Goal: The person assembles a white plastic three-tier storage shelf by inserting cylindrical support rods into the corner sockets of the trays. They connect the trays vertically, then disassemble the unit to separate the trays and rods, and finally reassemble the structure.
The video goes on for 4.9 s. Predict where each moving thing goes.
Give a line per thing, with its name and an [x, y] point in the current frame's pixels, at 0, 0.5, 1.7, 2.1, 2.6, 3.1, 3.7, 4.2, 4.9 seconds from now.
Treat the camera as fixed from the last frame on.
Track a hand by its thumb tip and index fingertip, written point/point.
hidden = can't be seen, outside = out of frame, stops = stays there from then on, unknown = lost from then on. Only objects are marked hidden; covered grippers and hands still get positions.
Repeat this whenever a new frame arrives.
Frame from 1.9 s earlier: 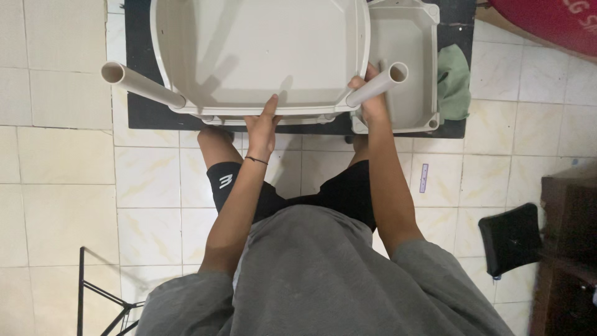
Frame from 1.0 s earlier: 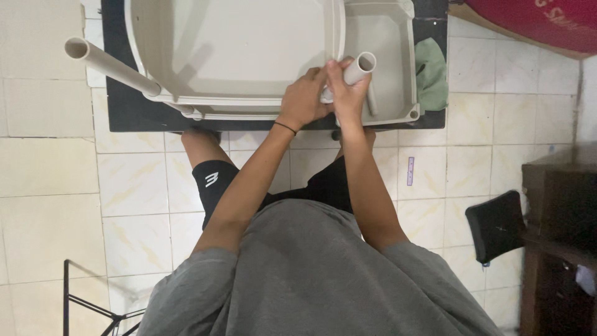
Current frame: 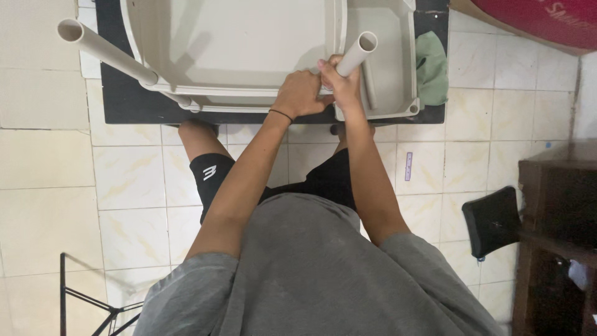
white plastic support rod: [351, 60] [353, 61] [382, 56] [367, 79] [368, 66] [369, 71] stops
white plastic support rod: [110, 54] [110, 54] [110, 54] [110, 54] [110, 54] [110, 54] [110, 54] [110, 54] [112, 41]
left hand: [330, 101]/[317, 93] [320, 100]/[315, 87] [347, 99]/[352, 89] [344, 128]/[343, 126] [344, 128]/[338, 109] [346, 126]/[339, 106] [337, 117]/[336, 95] [198, 92]/[191, 90] [149, 45]/[137, 40]
right hand: [321, 63]/[333, 78] [324, 60]/[329, 73] [379, 70]/[377, 61] [362, 89]/[366, 83] [352, 88]/[363, 72] [354, 103]/[363, 89] [360, 91]/[369, 61] [250, 75]/[239, 26] [92, 49]/[115, 52]

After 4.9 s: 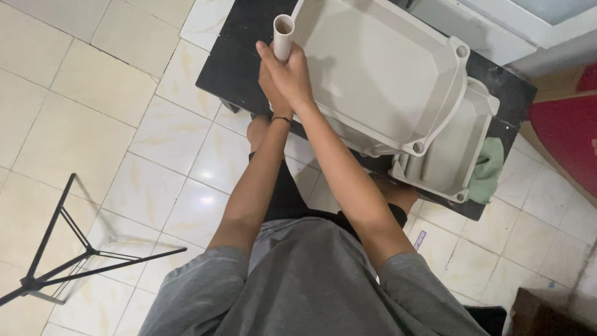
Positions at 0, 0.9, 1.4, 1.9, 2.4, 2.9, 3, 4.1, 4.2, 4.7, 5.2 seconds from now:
white plastic support rod: [283, 51] [288, 54] [287, 60] [291, 57] [297, 56] [330, 70] [339, 70] [477, 134] [486, 138] [465, 162] [412, 163]
left hand: [286, 60]/[277, 51] [291, 64]/[283, 54] [290, 63]/[283, 56] [296, 68]/[288, 59] [292, 71]/[288, 71] [300, 75]/[288, 80] [295, 73]/[287, 77] [452, 147]/[462, 121] [457, 154]/[466, 130] [446, 188]/[442, 163] [409, 187]/[401, 174]
right hand: [259, 47]/[271, 56] [264, 51]/[276, 62] [267, 45]/[274, 65] [266, 58]/[277, 68] [271, 54]/[282, 68] [302, 78]/[317, 61] [315, 90]/[332, 61] [444, 148]/[466, 123] [450, 155]/[473, 131] [434, 174]/[447, 164] [398, 175]/[404, 166]

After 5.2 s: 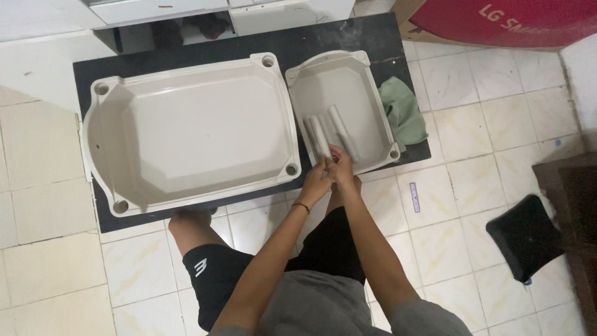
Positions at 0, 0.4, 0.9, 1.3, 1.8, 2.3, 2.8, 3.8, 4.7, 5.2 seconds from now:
white two-tier plastic shelf: [193, 136] [193, 136] [193, 136] [193, 136] [193, 136] [193, 136] [187, 125] [200, 132] [204, 142] [207, 132]
white plastic support rod: [323, 144] [316, 146] [313, 139] stops
short white plastic foot: hidden hidden hidden hidden hidden hidden hidden [291, 192] [307, 188] [305, 167]
left hand: [334, 167]/[325, 157] [326, 173]/[316, 159] [327, 174]/[319, 163] [329, 162]/[317, 154] [334, 162]/[326, 144] [296, 168]/[293, 149] [210, 184]/[204, 171] [137, 170]/[137, 166] [124, 125]/[120, 124] [131, 120]/[128, 118]
right hand: [326, 157]/[328, 145] [317, 162]/[322, 143] [326, 164]/[325, 156] [328, 163]/[329, 148] [344, 142]/[341, 132] [307, 130]/[304, 112] [288, 146]/[290, 132] [304, 124]/[295, 124] [282, 80]/[283, 96] [283, 95]/[282, 96]

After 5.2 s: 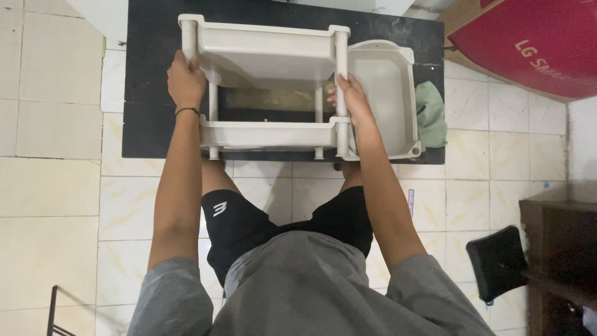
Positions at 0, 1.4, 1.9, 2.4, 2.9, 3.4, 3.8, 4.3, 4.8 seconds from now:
short white plastic foot: [342, 147] [344, 136] stops
left hand: [194, 59]/[190, 57] [345, 105]/[333, 98] [345, 101]/[329, 110] stops
right hand: [340, 73]/[335, 75] [345, 125]/[336, 140] [339, 124]/[334, 135] [341, 127]/[332, 140] [334, 141]/[330, 142] [331, 139]/[329, 142] [335, 132]/[325, 138] [334, 137]/[333, 140] [334, 128]/[326, 138]

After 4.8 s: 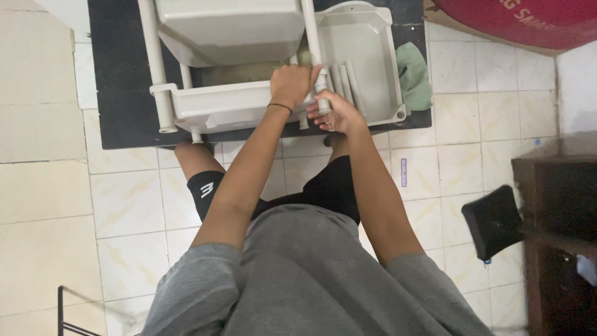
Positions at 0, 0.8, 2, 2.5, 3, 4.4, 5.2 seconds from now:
white two-tier plastic shelf: [233, 58] [236, 62] [234, 63] [234, 60] [233, 58] [226, 48] [226, 48]
short white plastic foot: [324, 105] [323, 105] [322, 103] [320, 100] [323, 123] [368, 104] [368, 109]
left hand: [320, 67]/[306, 80] [319, 67]/[305, 79] [319, 66]/[303, 78] [319, 66]/[303, 79] [318, 63]/[304, 73] [357, 126]/[356, 99] [347, 116]/[353, 85]
right hand: [315, 101]/[308, 113] [316, 107]/[320, 103] [316, 106]/[323, 103] [317, 107]/[326, 95] [315, 125]/[322, 117] [364, 106]/[371, 92] [351, 112]/[355, 98]

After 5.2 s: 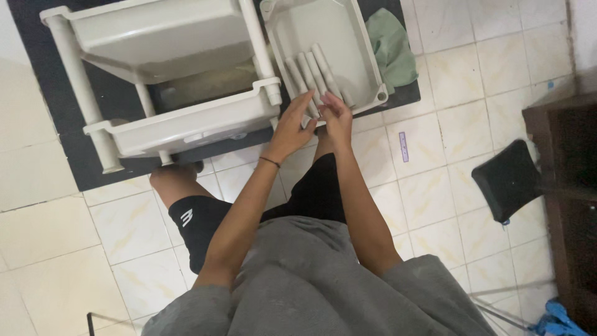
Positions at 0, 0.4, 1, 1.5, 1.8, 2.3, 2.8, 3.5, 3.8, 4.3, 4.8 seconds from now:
white two-tier plastic shelf: [166, 77] [176, 84] [174, 72] [166, 95] [176, 90] [173, 101] [173, 94] [175, 97] stops
left hand: [313, 123]/[313, 89] [114, 141]/[67, 133] [122, 144]/[115, 134] [191, 176]/[168, 162] [217, 152]/[214, 146] [217, 134]/[215, 137] [233, 114]/[224, 133] [231, 112]/[223, 129] stops
right hand: [325, 110]/[327, 93] [276, 100]/[288, 84] [274, 85]/[283, 47] [262, 80]/[258, 47] [242, 117]/[244, 117] [254, 111]/[261, 124] [256, 109]/[261, 122] [254, 115]/[264, 123] [263, 143]/[272, 135] [269, 133]/[267, 125] [263, 124]/[261, 119]

